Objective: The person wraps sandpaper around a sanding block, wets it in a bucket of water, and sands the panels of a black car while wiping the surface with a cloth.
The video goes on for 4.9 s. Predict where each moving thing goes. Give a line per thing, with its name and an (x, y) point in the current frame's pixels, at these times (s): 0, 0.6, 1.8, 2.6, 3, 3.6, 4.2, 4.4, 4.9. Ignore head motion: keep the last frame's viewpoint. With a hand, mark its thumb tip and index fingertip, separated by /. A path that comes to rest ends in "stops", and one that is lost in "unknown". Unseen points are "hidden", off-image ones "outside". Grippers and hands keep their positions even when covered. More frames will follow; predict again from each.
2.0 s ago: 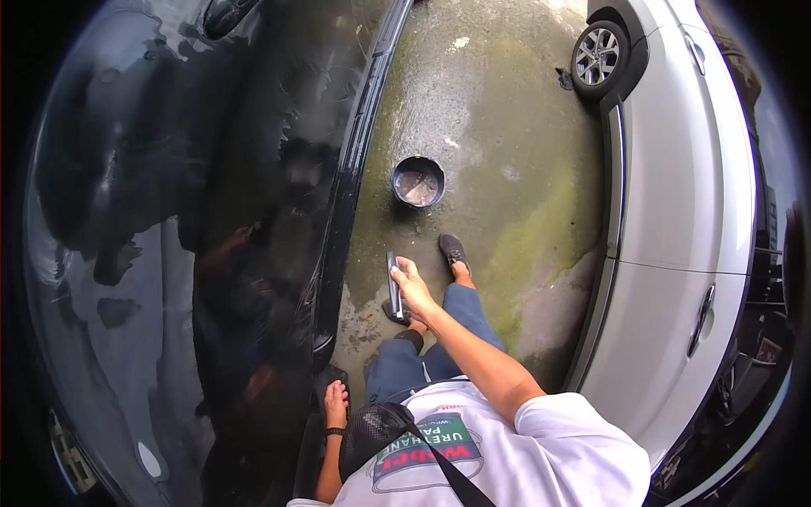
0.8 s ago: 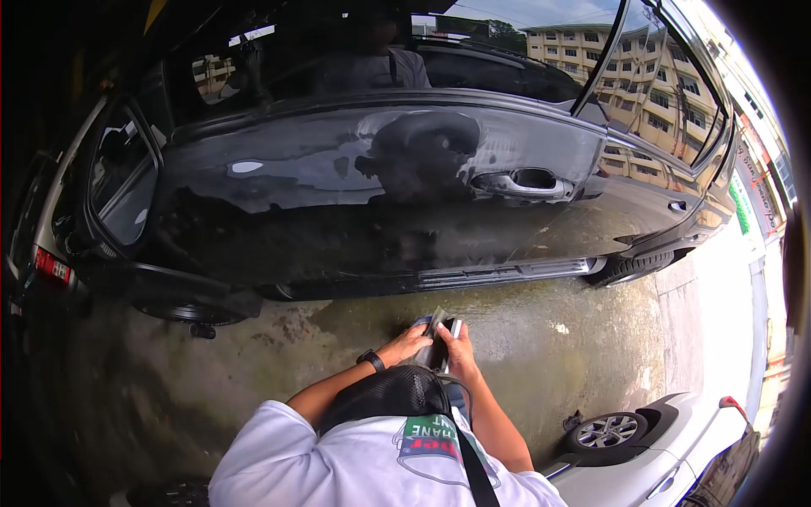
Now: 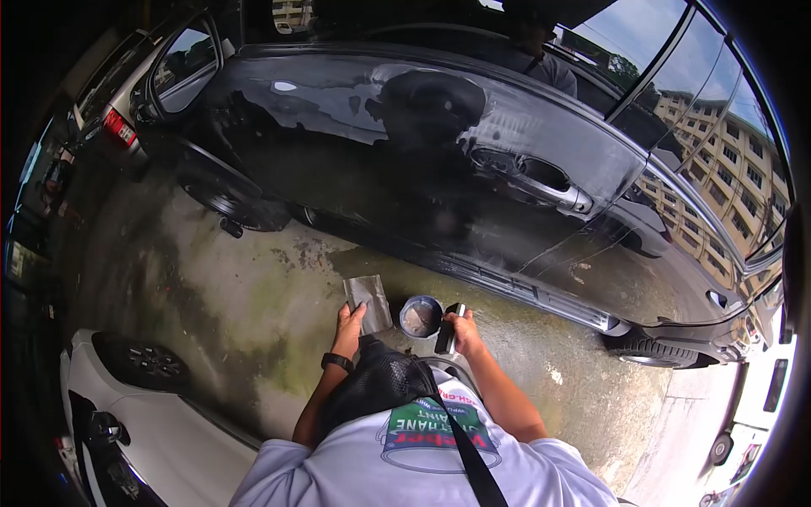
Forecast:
sanding block: (450, 330) (440, 322) (394, 313) (417, 321) (413, 321) (415, 307) (432, 292) (443, 283) (430, 119)
sandpaper sheet: (367, 303) (349, 321) (392, 316) (417, 321) (413, 321) (412, 307) (430, 292) (442, 285) (430, 119)
beige cloth: (418, 319) (418, 319) hidden hidden hidden (413, 308) (421, 308) (422, 291) (425, 36)
left hand: (363, 304)/(365, 300) (343, 321)/(347, 317) (387, 315)/(386, 306) (356, 359)/(353, 357) (363, 352)/(361, 351) (407, 298)/(412, 301) (414, 280)/(422, 280) (419, 257)/(424, 261) (431, 16)/(390, 30)
right hand: (444, 314)/(453, 309) (432, 308)/(440, 306) (379, 303)/(396, 301) (406, 320)/(420, 311) (403, 320)/(405, 322) (417, 319)/(410, 300) (433, 284)/(428, 278) (436, 276)/(435, 270) (429, 142)/(412, 95)

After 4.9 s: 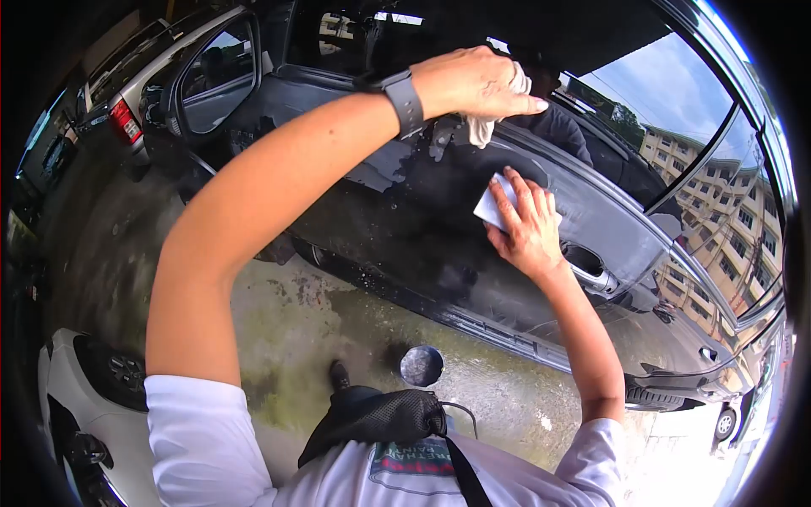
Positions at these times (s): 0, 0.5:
sanding block: (504, 207) (361, 112)
sandpaper sheet: (504, 207) (361, 112)
beige cloth: (497, 104) (394, 53)
left hand: (550, 110)/(489, 102) (411, 46)/(404, 27)
right hand: (496, 227)/(494, 180) (329, 116)/(322, 97)

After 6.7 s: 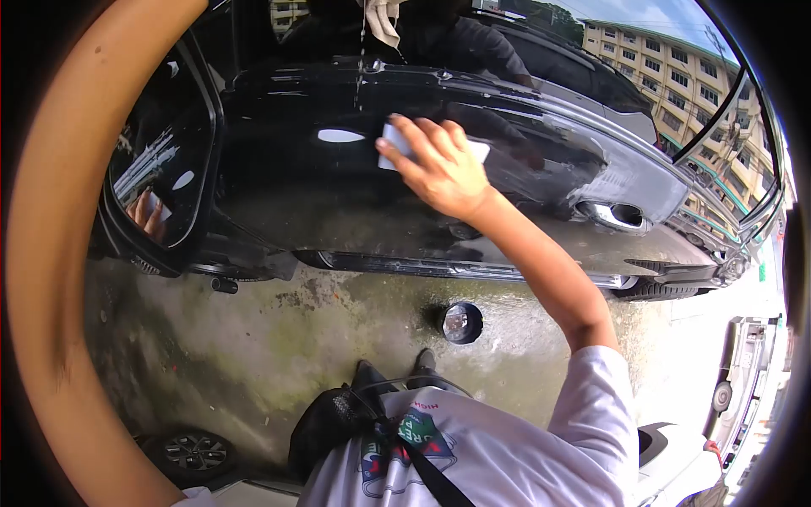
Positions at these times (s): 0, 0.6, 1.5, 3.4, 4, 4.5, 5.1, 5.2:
sanding block: hidden (581, 159) (588, 154) (631, 193) (619, 190) (654, 194) (636, 174) (657, 185)
sandpaper sheet: hidden (581, 159) (588, 154) (631, 193) (619, 190) (654, 194) (636, 174) (657, 185)
beige cloth: hidden (517, 38) (641, 88) (644, 110) (641, 109) (645, 113) (657, 116) (650, 107)

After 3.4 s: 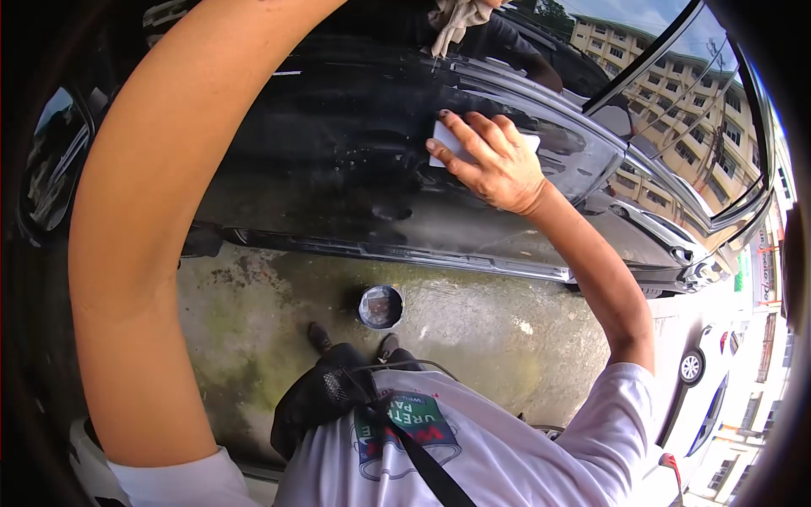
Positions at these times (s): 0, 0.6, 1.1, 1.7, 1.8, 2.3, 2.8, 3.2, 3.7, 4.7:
sanding block: (479, 146) (456, 143) (529, 148) (468, 113) (519, 129) (347, 86) (282, 92) (378, 128) (384, 125) (382, 157)
sandpaper sheet: (479, 146) (456, 143) (529, 148) (468, 113) (519, 129) (347, 86) (282, 92) (378, 124) (384, 122) (383, 154)
beige cloth: (461, 18) (462, 20) (462, 20) (433, 4) outside outside outside outside outside outside
left hand: outside (494, 3)/outside outside outside outside outside outside outside outside outside
right hand: (475, 165)/(453, 144) (432, 163)/(400, 147) (511, 164)/(492, 138) (447, 137)/(421, 101) (491, 149)/(470, 111) (329, 109)/(294, 85) (243, 111)/(232, 81) (348, 125)/(378, 102) (354, 127)/(391, 108) (356, 151)/(398, 139)

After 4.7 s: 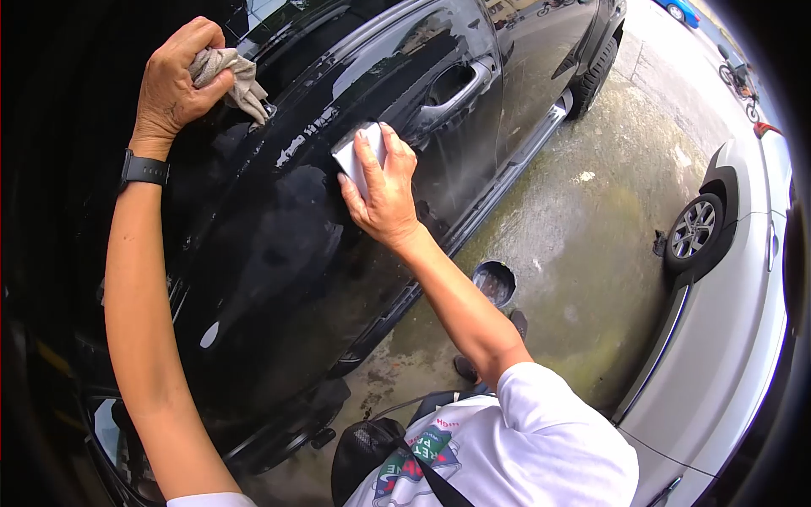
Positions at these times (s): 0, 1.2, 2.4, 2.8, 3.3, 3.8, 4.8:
sanding block: (365, 157) (385, 193) (399, 187) (385, 176) (365, 171) (240, 257) (254, 188)
sandpaper sheet: (362, 155) (383, 190) (397, 185) (383, 174) (362, 169) (240, 257) (254, 188)
beige cloth: (231, 77) (286, 113) (284, 117) (286, 116) (277, 128) (140, 168) (118, 237)
left hand: (218, 65)/(208, 50) (304, 121)/(307, 96) (293, 116)/(303, 97) (294, 117)/(305, 96) (286, 129)/(283, 111) (145, 167)/(133, 161) (121, 237)/(109, 234)
right hand: (345, 179)/(358, 131) (367, 205)/(391, 169) (379, 205)/(384, 170) (370, 200)/(371, 164) (351, 191)/(347, 153) (250, 277)/(210, 286) (278, 205)/(228, 225)

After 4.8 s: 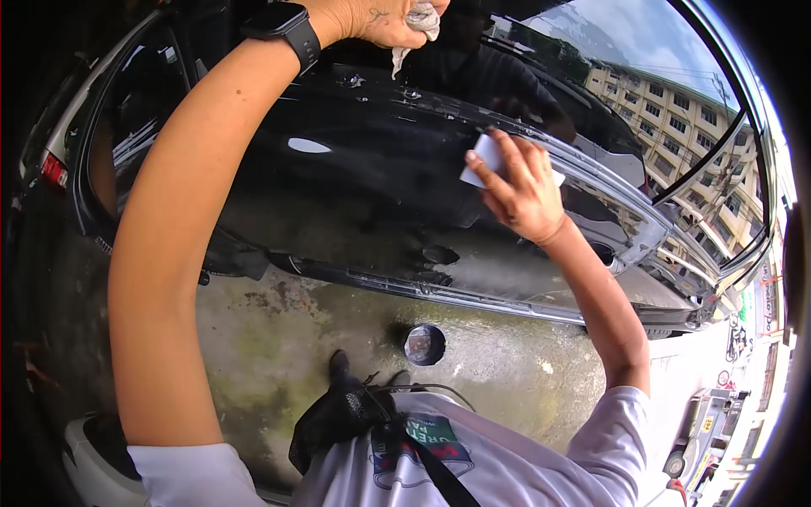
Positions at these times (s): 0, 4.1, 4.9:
sanding block: (504, 167) (291, 151) (322, 127)
sandpaper sheet: (504, 167) (294, 149) (325, 125)
beige cloth: (417, 27) (385, 67) (414, 39)
left hand: (419, 31)/(416, 13) (397, 47)/(398, 28) (420, 33)/(414, 17)
right hand: (489, 187)/(467, 154) (268, 176)/(256, 159) (291, 143)/(280, 126)

